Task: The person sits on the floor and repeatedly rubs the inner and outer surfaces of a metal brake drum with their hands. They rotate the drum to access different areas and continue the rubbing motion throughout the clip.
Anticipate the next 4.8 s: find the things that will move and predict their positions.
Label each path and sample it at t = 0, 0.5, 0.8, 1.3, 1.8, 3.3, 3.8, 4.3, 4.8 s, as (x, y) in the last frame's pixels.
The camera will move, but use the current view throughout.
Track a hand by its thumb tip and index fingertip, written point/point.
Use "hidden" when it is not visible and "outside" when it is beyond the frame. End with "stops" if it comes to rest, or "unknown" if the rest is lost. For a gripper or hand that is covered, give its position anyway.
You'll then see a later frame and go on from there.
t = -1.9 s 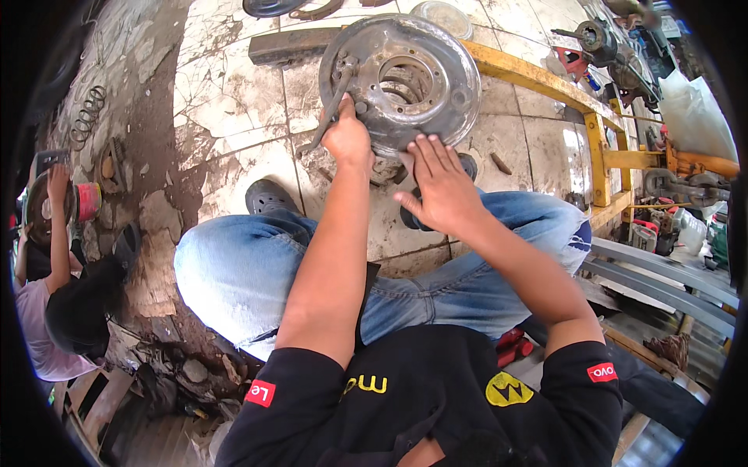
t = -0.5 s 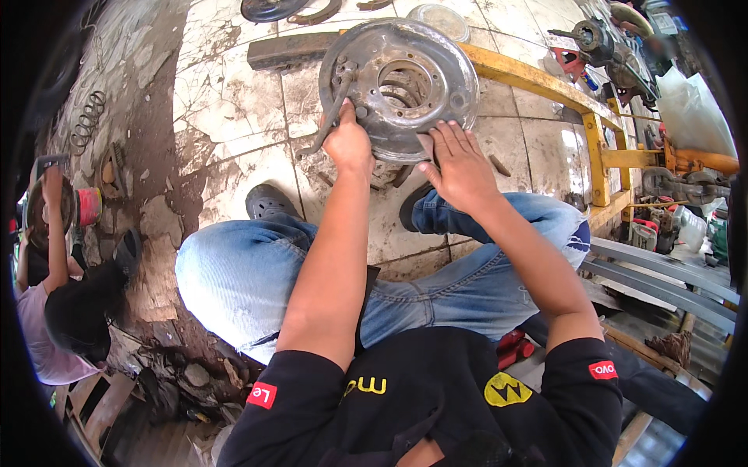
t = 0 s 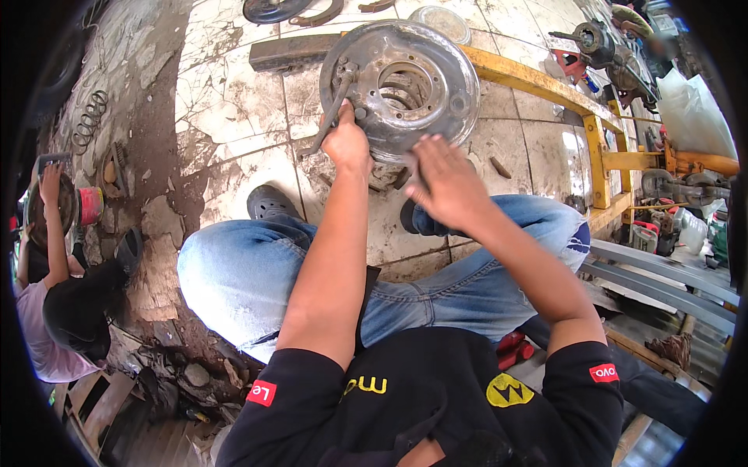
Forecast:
round metal brake backing plate: (401, 89) (402, 90) (401, 91) (400, 86) (398, 83) (408, 106) stops
small piece of sandpaper: (413, 162) (419, 160) (423, 160) (436, 145) (449, 130) (420, 75) hidden hidden hidden
left hand: (343, 99)/(344, 98) (343, 98)/(348, 99) (346, 99)/(345, 96) (346, 98)/(345, 96) (344, 98)/(345, 95) (354, 107)/(354, 112) (353, 108)/(351, 109) (352, 108)/(352, 109) (357, 113)/(356, 113)
right hand: (409, 184)/(428, 140) (419, 179)/(440, 135) (424, 175)/(444, 133) (418, 171)/(440, 129) (434, 155)/(453, 116) (409, 86)/(425, 66) (404, 75)/(418, 58) (432, 97)/(449, 87) (426, 89)/(437, 73)

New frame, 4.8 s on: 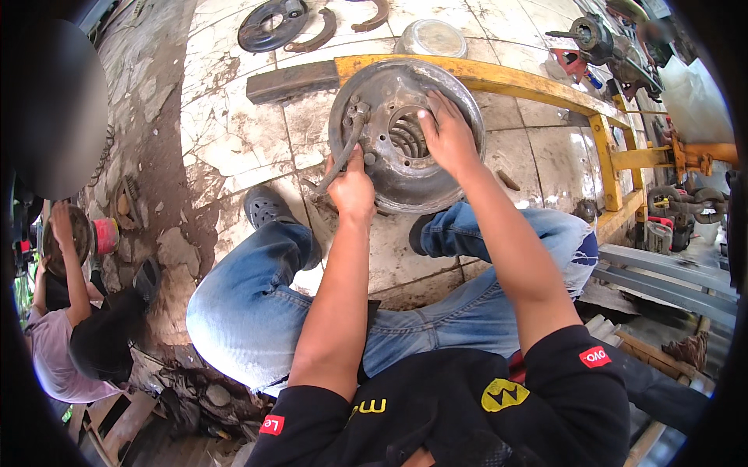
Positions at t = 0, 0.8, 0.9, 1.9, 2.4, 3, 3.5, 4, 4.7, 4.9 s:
small piece of sandpaper: hidden hidden hidden hidden hidden (412, 111) (420, 100) (440, 108) (423, 98) (421, 95)
right hand: (420, 114)/(430, 95) (419, 130)/(440, 108) (419, 114)/(439, 93) (406, 115)/(418, 85) (406, 119)/(415, 87) (399, 120)/(414, 85) (404, 115)/(421, 82) (429, 123)/(442, 95) (411, 103)/(426, 93) (404, 101)/(421, 94)

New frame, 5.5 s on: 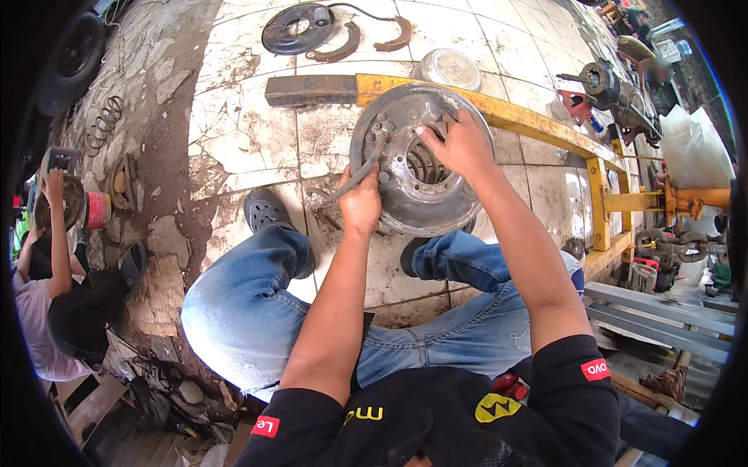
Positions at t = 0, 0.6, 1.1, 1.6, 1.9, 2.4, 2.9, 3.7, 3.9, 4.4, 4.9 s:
small piece of sandpaper: (438, 127) (448, 131) (442, 132) (493, 128) (457, 153) (479, 145) (467, 146) (468, 132) (469, 131) (464, 129) (421, 135)
left hand: (372, 162)/(371, 159) (373, 161)/(370, 159) (370, 161)/(368, 158) (367, 160)/(366, 158) (365, 157)/(366, 155) (360, 158)/(363, 160) (361, 141)/(338, 171) (351, 148)/(341, 164) (352, 143)/(338, 157) (374, 129)/(374, 138) (384, 130)/(381, 138)
right hand: (422, 130)/(446, 122) (426, 131)/(448, 118) (420, 133)/(440, 118) (487, 103)/(488, 116) (445, 153)/(459, 139) (476, 149)/(479, 143) (467, 151)/(473, 144) (471, 135)/(473, 126) (469, 134)/(471, 124) (458, 141)/(462, 123) (414, 132)/(423, 124)

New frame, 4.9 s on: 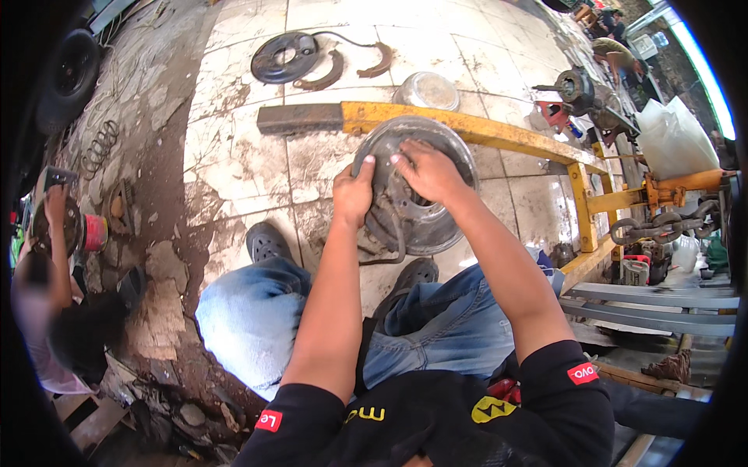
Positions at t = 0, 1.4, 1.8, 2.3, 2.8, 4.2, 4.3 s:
right hand: (399, 155)/(407, 147) (404, 149)/(411, 148) (403, 144)/(407, 147) (401, 145)/(407, 146) (412, 146)/(422, 143) (402, 157)/(411, 144) (400, 158)/(410, 144)

